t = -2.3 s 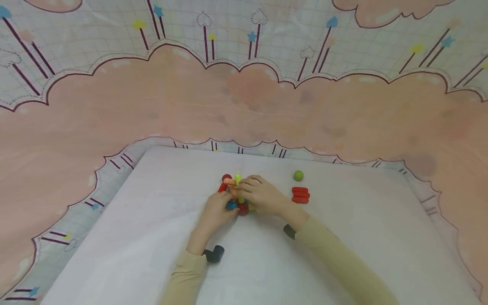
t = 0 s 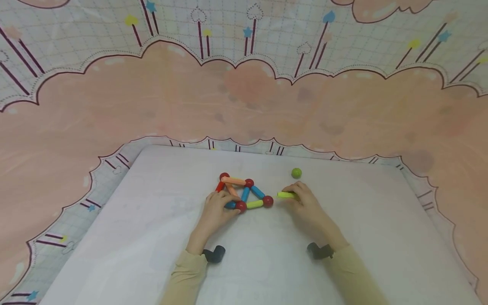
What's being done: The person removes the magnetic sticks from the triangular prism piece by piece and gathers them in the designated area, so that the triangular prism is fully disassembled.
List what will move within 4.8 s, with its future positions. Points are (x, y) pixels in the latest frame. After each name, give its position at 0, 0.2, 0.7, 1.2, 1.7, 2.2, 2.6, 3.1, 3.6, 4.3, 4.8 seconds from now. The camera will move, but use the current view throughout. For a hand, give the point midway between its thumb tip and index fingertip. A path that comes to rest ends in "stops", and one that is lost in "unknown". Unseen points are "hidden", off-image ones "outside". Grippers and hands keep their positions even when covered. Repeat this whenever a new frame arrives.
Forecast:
long yellow-green magnetic stick: (287, 195) (301, 193) (328, 190) (331, 189) stops
right hand: (279, 196) (294, 195) (321, 192) (323, 189) (321, 190) (317, 180) (297, 174) (266, 172) (239, 177) (229, 183) (233, 179)

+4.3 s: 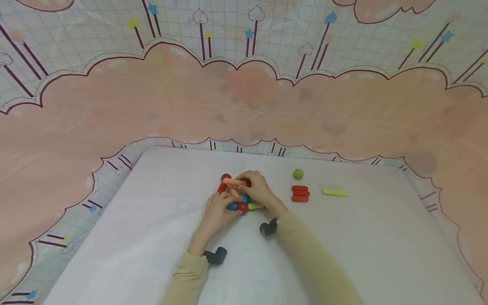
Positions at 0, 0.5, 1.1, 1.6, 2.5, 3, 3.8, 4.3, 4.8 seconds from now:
long peach magnetic stick: (236, 181) (239, 178) (248, 172) (250, 170) (264, 167) (282, 173) (322, 189) (335, 196) (336, 199)
right hand: (231, 184) (235, 180) (241, 175) (243, 173) (259, 172) (278, 177) (317, 191) (333, 198) (336, 199)

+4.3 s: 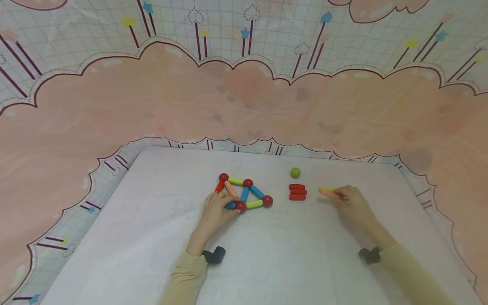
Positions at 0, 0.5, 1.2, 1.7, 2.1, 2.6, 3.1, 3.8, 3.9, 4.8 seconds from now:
left hand: (235, 206) (234, 207) (235, 206) (235, 206) (236, 208) (236, 207) (251, 202) (252, 207) stops
right hand: (330, 197) (332, 197) (335, 196) (337, 189) (314, 182) (270, 194) (262, 198) (258, 202) stops

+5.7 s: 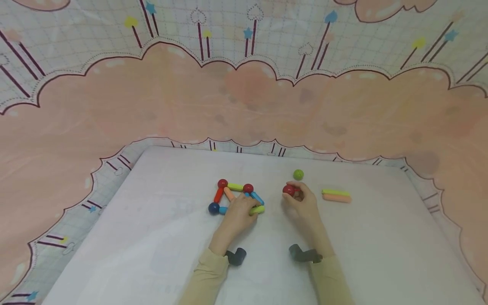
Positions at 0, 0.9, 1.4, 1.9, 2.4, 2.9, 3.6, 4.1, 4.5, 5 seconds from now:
red magnetic ball: (289, 190) (313, 170) (310, 175) stops
left hand: (254, 209) (253, 210) (253, 210) (253, 210) (253, 210) (253, 210) (244, 206) (240, 213) stops
right hand: (280, 189) (306, 169) (303, 175) (302, 176) (305, 173) (300, 168) (262, 191) (253, 207) (247, 213) (244, 214)

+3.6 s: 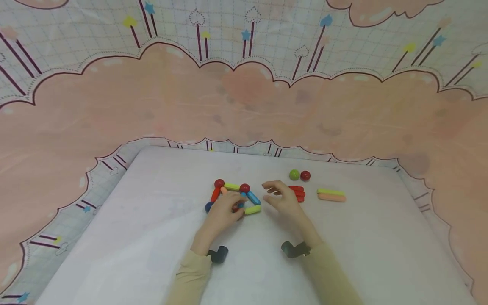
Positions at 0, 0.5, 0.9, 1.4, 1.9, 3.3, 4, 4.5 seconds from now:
short yellow-green magnetic stick: (252, 210) (253, 210) (253, 212) (253, 213) (253, 213) (256, 212) (291, 204) (298, 204)
right hand: (259, 190) (250, 206) (244, 213) (241, 213) (241, 212) (247, 212) (287, 204) (297, 203)

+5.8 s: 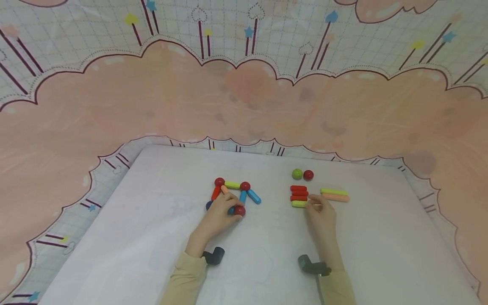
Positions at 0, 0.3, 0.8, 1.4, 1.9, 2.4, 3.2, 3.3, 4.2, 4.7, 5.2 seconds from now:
short blue magnetic stick: (255, 197) (255, 198) (254, 197) (254, 195) (255, 195) (255, 196) (265, 194) (269, 195) (303, 205) (301, 210) (301, 211)
magnetic stick-and-ball structure: (228, 192) (229, 194) (235, 202) (235, 203) (234, 202) (234, 202) (232, 201) stops
left hand: (238, 212) (238, 209) (236, 191) (241, 186) (242, 186) (241, 186) (230, 186) (228, 187) (225, 210) (226, 211) (228, 214)
right hand: (303, 199) (286, 195) (253, 191) (247, 194) (246, 195) (246, 196) (257, 195) (261, 195) (296, 207) (297, 211) (298, 212)

